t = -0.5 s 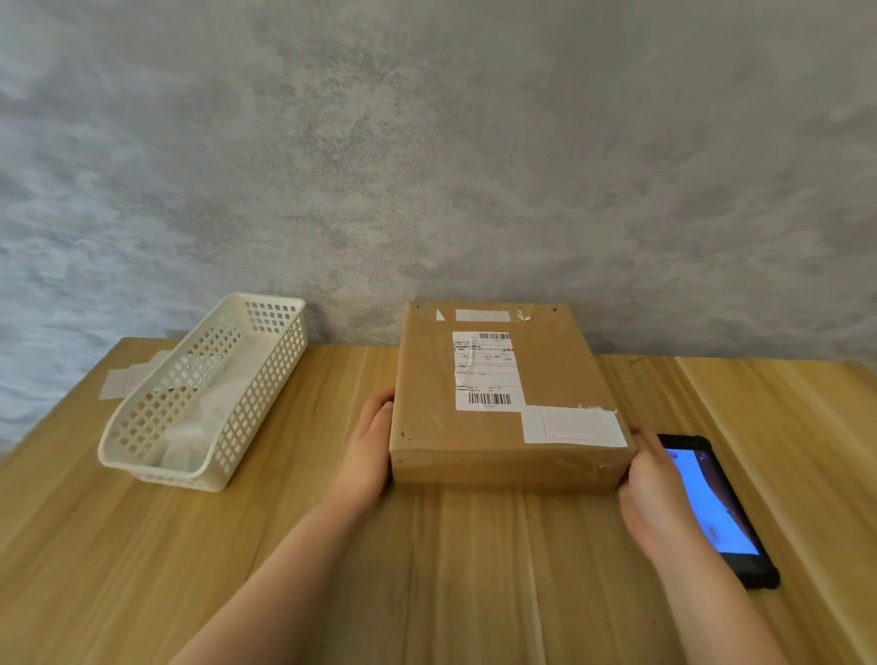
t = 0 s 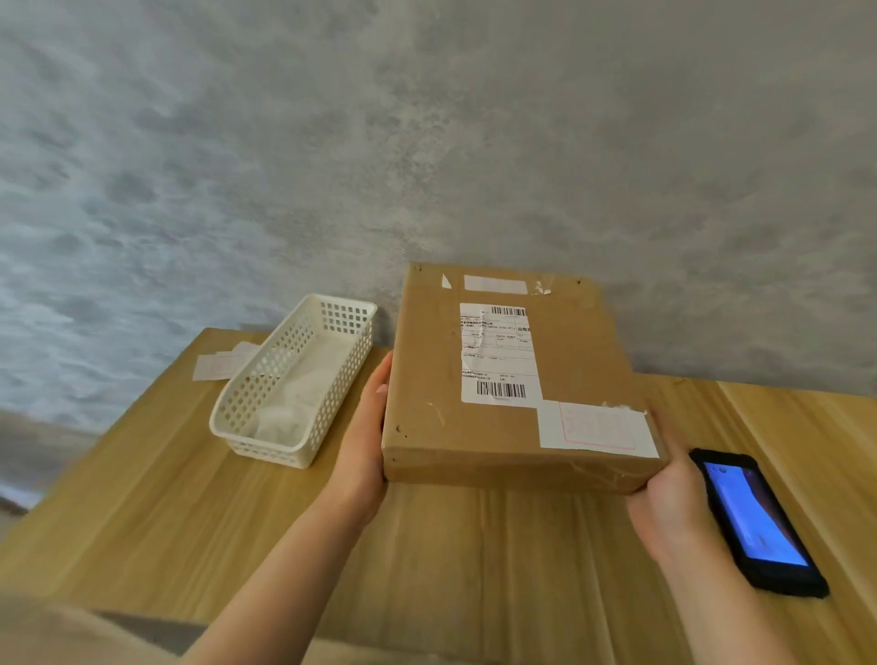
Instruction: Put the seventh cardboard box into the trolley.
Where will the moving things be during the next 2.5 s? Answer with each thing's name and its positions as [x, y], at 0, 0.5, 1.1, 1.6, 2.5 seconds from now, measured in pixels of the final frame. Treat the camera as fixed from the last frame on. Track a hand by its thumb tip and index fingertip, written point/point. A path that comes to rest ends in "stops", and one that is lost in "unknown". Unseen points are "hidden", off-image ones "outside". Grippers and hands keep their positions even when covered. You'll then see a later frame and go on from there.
flat cardboard box with white labels: [514, 370] outside outside outside outside
left hand: [404, 381]/[430, 355] outside outside outside outside
right hand: [641, 415]/[614, 394] [97, 404]/[39, 405] outside outside outside

